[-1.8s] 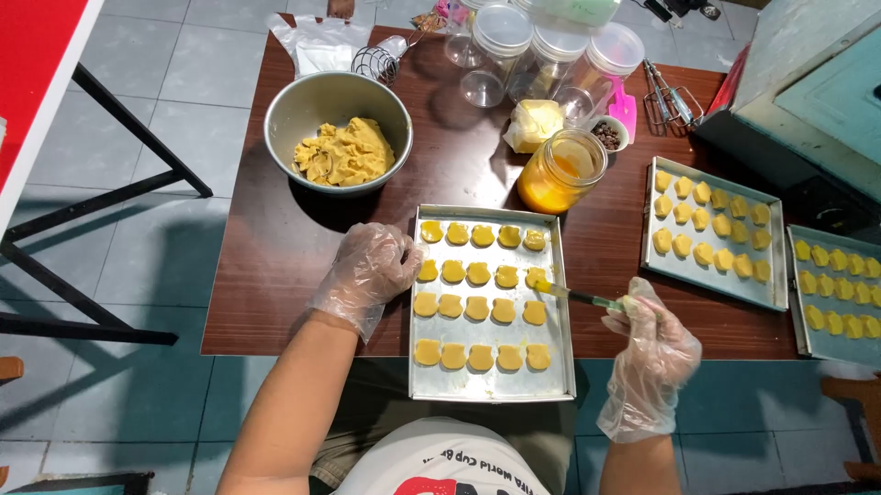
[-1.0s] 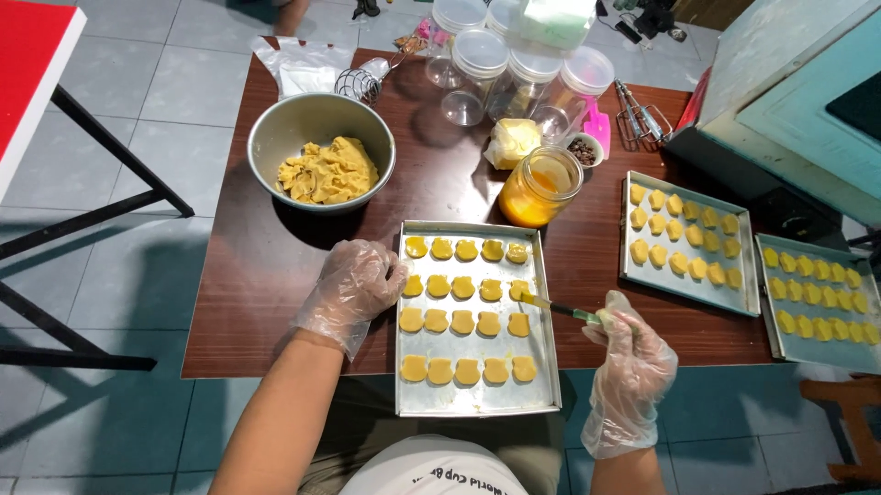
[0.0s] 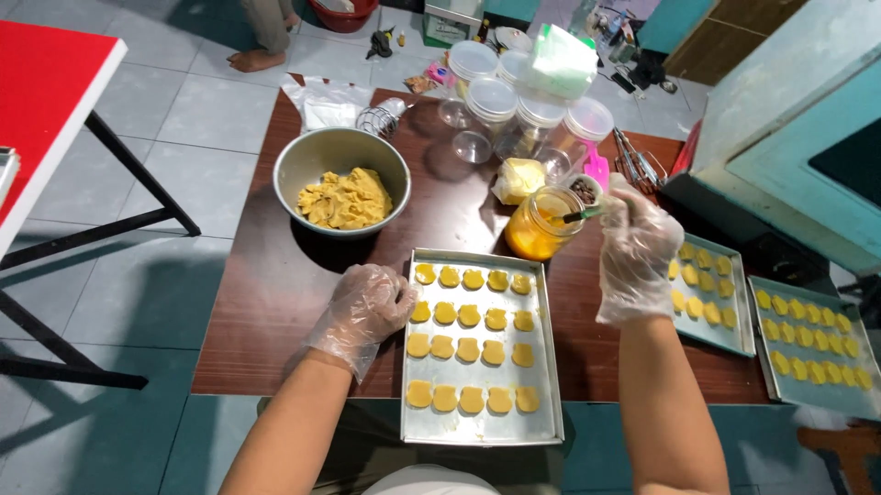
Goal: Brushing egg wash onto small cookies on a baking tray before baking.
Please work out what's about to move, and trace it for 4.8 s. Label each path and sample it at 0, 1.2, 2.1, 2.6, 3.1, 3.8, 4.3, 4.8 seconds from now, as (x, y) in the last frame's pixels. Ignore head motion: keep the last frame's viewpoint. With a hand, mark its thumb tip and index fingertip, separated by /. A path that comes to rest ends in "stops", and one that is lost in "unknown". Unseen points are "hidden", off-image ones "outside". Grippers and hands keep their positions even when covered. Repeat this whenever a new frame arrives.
pastry brush with green handle: (581, 214) (579, 227) (618, 237) (560, 358) (481, 351) (480, 352) (464, 355) (471, 354)
right hand: (607, 197)/(604, 185) (596, 218)/(597, 216) (656, 257)/(642, 261) (596, 361)/(598, 371) (523, 353)/(522, 352) (518, 357)/(513, 352) (497, 359)/(491, 355) (512, 366)/(500, 365)

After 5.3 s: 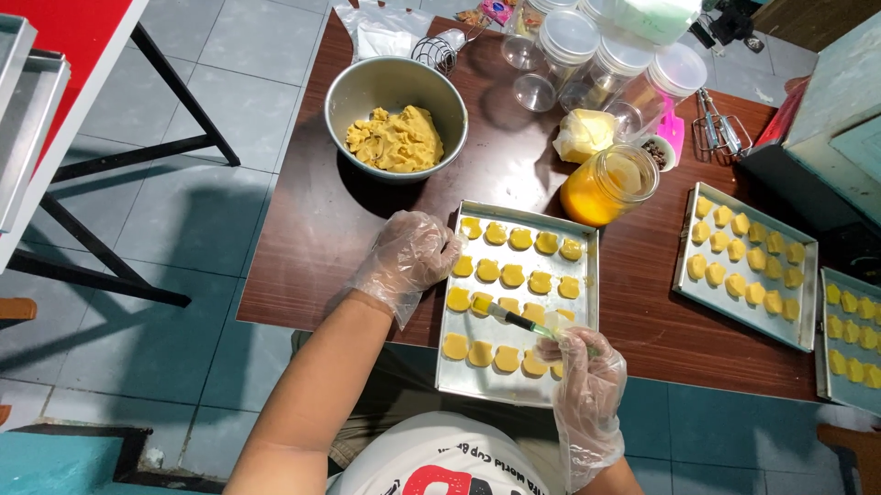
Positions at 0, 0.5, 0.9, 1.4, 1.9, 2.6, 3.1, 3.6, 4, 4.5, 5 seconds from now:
pastry brush with green handle: (524, 323) (527, 324) (509, 318) (546, 314) (551, 316) (555, 321) (557, 323) (559, 318) (537, 314) (532, 314) (561, 316)
right hand: (571, 336)/(561, 334) (569, 341)/(557, 336) (548, 329)/(536, 326) (590, 332)/(581, 326) (602, 330)/(590, 325) (607, 335)/(598, 328) (610, 338)/(603, 332) (611, 331)/(603, 327) (584, 332)/(569, 328) (573, 326)/(562, 325) (614, 336)/(600, 328)

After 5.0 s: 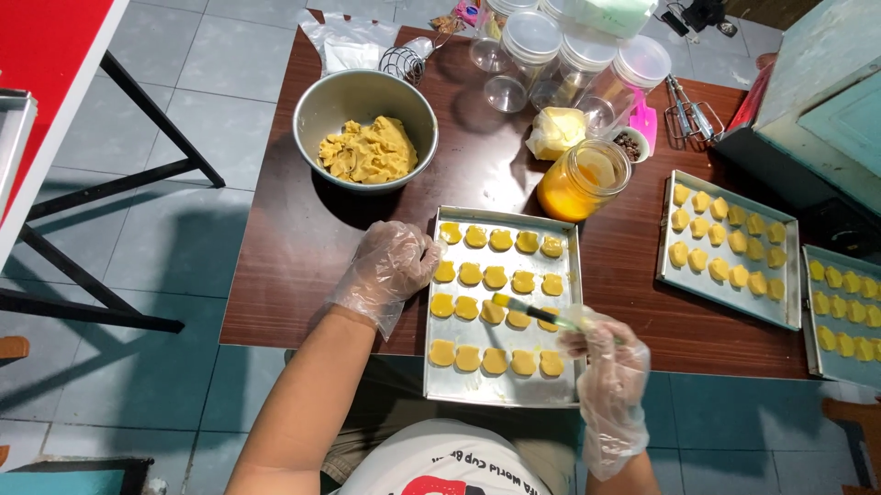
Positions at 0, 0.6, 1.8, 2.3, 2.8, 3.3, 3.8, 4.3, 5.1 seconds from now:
pastry brush with green handle: (544, 315) (556, 317) (562, 338) (563, 338) (555, 344) (552, 333) (582, 328) (561, 323) (591, 328)
right hand: (596, 331)/(583, 324) (610, 328)/(599, 324) (617, 350)/(607, 343) (614, 347)/(606, 342) (602, 351)/(593, 348) (599, 343)/(589, 348) (619, 348)/(617, 345) (575, 326)/(572, 324) (609, 323)/(609, 325)

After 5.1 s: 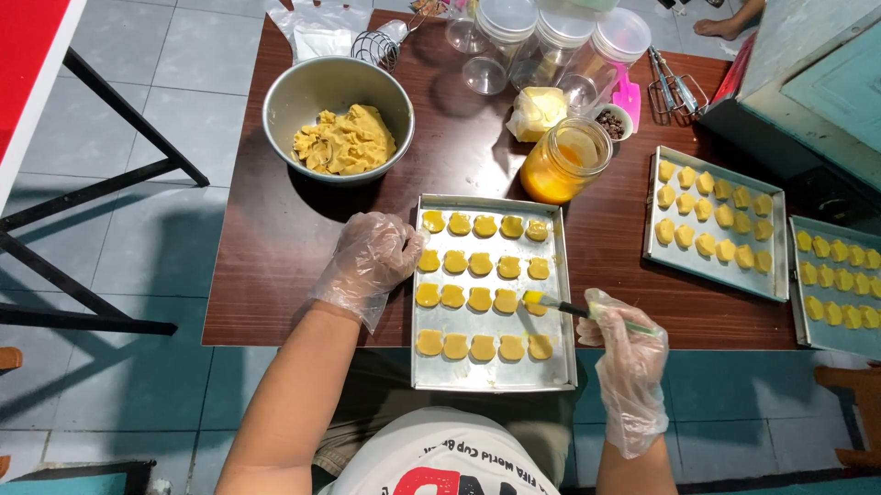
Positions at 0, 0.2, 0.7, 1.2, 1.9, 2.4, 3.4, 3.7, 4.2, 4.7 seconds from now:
pastry brush with green handle: (580, 312) (570, 310) (575, 318) (552, 317) (558, 324) (561, 319) (658, 268) (647, 153) (604, 144) (616, 168)
right hand: (597, 306)/(597, 308) (594, 315)/(587, 312) (595, 318)/(590, 315) (571, 324)/(568, 316) (579, 326)/(577, 321) (582, 321)/(581, 317) (695, 278)/(689, 276) (663, 144)/(659, 142) (610, 133)/(609, 129) (638, 173)/(637, 163)

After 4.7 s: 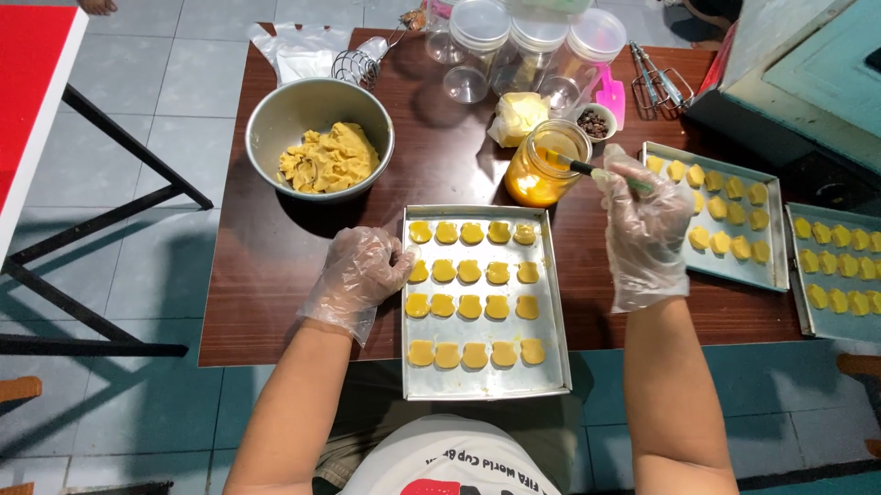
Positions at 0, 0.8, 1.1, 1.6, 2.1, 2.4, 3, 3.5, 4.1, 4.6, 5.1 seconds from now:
pastry brush with green handle: (589, 169) (615, 179) (643, 256) (597, 292) (608, 289) (608, 285) (614, 284) (620, 177) (578, 155) stops
left hand: (413, 255)/(390, 266) (406, 253)/(387, 263) (404, 254)/(386, 263) (405, 253)/(387, 266) (406, 241)/(386, 254) (407, 267)/(383, 263) (520, 309)/(508, 300) (396, 281)/(386, 291) (404, 285)/(388, 297) (407, 291)/(391, 294) (411, 290)/(393, 296)
right hand: (611, 172)/(609, 163) (629, 193)/(637, 183) (681, 266)/(669, 268) (632, 277)/(623, 283) (635, 269)/(635, 279) (635, 271)/(637, 281) (639, 271)/(642, 283) (649, 183)/(660, 184) (638, 176)/(639, 173) (525, 320)/(533, 294) (520, 313)/(526, 288)

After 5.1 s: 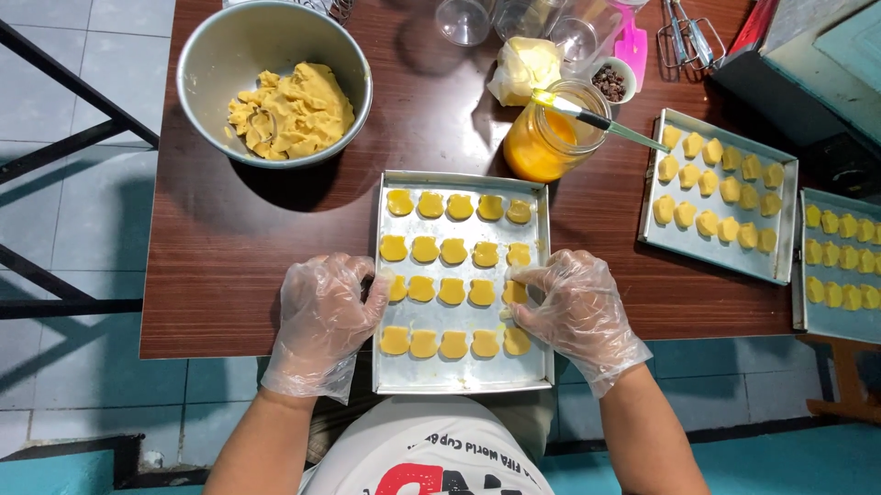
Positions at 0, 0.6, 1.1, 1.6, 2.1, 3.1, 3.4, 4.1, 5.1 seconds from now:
pastry brush with green handle: (597, 121) (597, 121) (597, 121) (601, 121) (577, 127) (605, 155) (608, 154) (637, 276) (578, 298)
right hand: (510, 302)/(520, 274) (519, 306)/(519, 275) (560, 234)/(566, 220) (667, 113)/(643, 121) (592, 105)/(601, 125) (610, 164)/(609, 147) (642, 158)/(627, 151) (683, 280)/(656, 282) (605, 290)/(609, 294)

